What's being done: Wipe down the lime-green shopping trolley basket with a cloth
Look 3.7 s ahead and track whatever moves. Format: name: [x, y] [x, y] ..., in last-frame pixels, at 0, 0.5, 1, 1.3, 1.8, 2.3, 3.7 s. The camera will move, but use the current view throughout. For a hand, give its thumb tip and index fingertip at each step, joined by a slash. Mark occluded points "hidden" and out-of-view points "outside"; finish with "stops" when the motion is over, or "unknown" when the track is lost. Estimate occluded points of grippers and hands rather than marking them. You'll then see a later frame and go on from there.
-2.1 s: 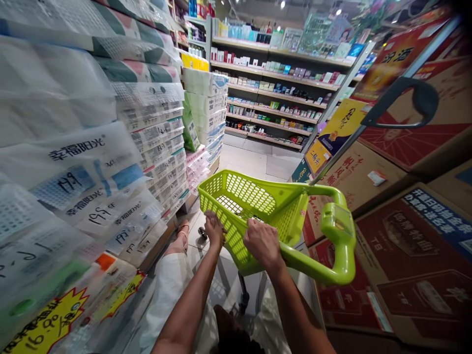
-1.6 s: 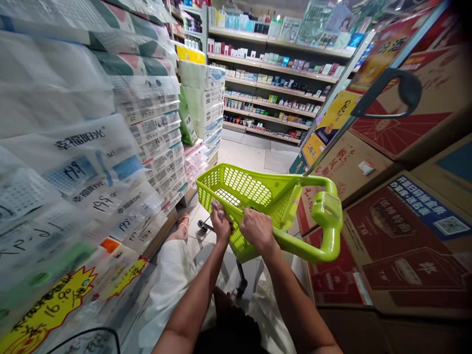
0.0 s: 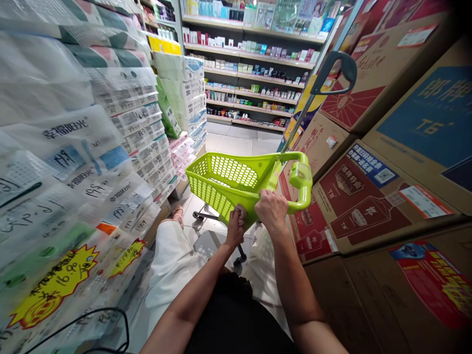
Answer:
greyish-pink cloth: [239, 212] [252, 190] [252, 194] [237, 188] [237, 188] [207, 196] hidden
left hand: [241, 225]/[243, 217] [250, 200]/[255, 190] [254, 203]/[260, 198] [232, 194]/[242, 187] [229, 195]/[237, 189] [206, 206]/[212, 196] unknown
right hand: [264, 202]/[261, 200] [294, 200]/[287, 189] [300, 202]/[285, 200] [304, 201]/[289, 199] [263, 202]/[262, 195] [279, 198]/[274, 197] [249, 197]/[249, 201]

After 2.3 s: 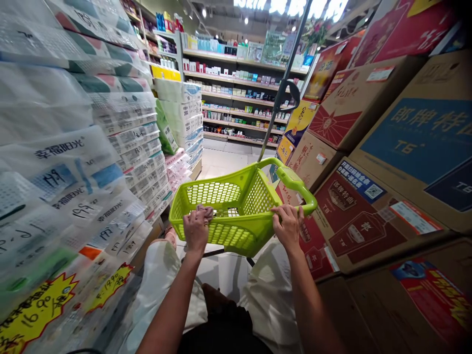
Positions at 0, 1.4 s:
right hand: [277, 214]/[272, 212] [246, 213]/[247, 217]

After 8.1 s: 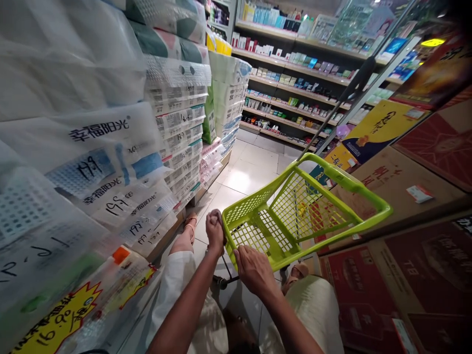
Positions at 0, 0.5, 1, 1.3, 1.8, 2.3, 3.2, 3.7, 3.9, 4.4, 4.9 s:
lime-green shopping trolley: [284, 218] [289, 223] [294, 231] [294, 230] [295, 230] [300, 229] [309, 231] [301, 234] [300, 231] [295, 230] [293, 228]
greyish-pink cloth: [217, 218] [220, 238] [233, 233] [236, 232] [244, 221] [253, 210] [236, 221] [248, 246] [268, 266] [257, 254] [242, 237]
left hand: [221, 216]/[219, 215] [232, 226]/[229, 223] [247, 228]/[247, 222] [246, 232]/[247, 226] unknown
right hand: [236, 250]/[239, 259] [248, 271]/[253, 279] [263, 285]/[268, 293] [263, 290]/[269, 296] [266, 289]/[272, 295] [262, 287]/[270, 290] [266, 277]/[261, 281] [315, 245]/[312, 257] [311, 241]/[309, 255] [305, 239]/[299, 249] [301, 236]/[296, 247]

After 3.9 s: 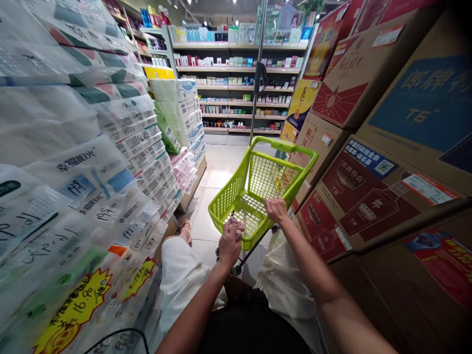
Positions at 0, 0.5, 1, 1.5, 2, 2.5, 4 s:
greyish-pink cloth: [235, 227] [225, 222] [212, 214] [223, 223] [221, 219] hidden [224, 225]
left hand: [235, 233]/[238, 227] [227, 226]/[229, 221] [214, 215]/[216, 210] [224, 224]/[227, 220] [223, 223]/[227, 219] unknown
right hand: [263, 200]/[267, 212] [258, 200]/[259, 210] [254, 199]/[256, 209] [257, 199]/[258, 209] [257, 199]/[257, 209] [253, 200]/[255, 209] [257, 196]/[258, 205]

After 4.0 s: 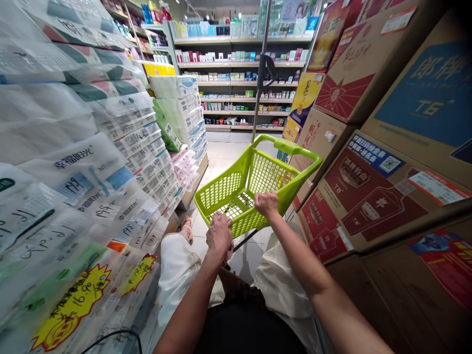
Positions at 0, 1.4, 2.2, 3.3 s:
greyish-pink cloth: [222, 223] [215, 212] [213, 221] [219, 204]
left hand: [225, 223]/[224, 217] [214, 222]/[217, 207] [209, 224]/[217, 213] [219, 207]/[220, 200]
right hand: [256, 194]/[257, 203] [246, 194]/[248, 201] [252, 201]/[253, 204] [235, 231]/[240, 235]

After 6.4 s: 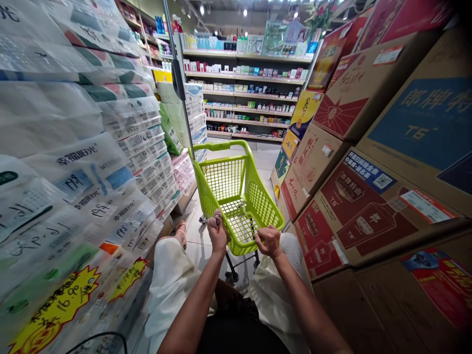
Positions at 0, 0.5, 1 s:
greyish-pink cloth: [216, 220] [221, 229] [224, 241]
left hand: [221, 220]/[217, 227] [224, 228]/[220, 235] [228, 235]/[224, 243]

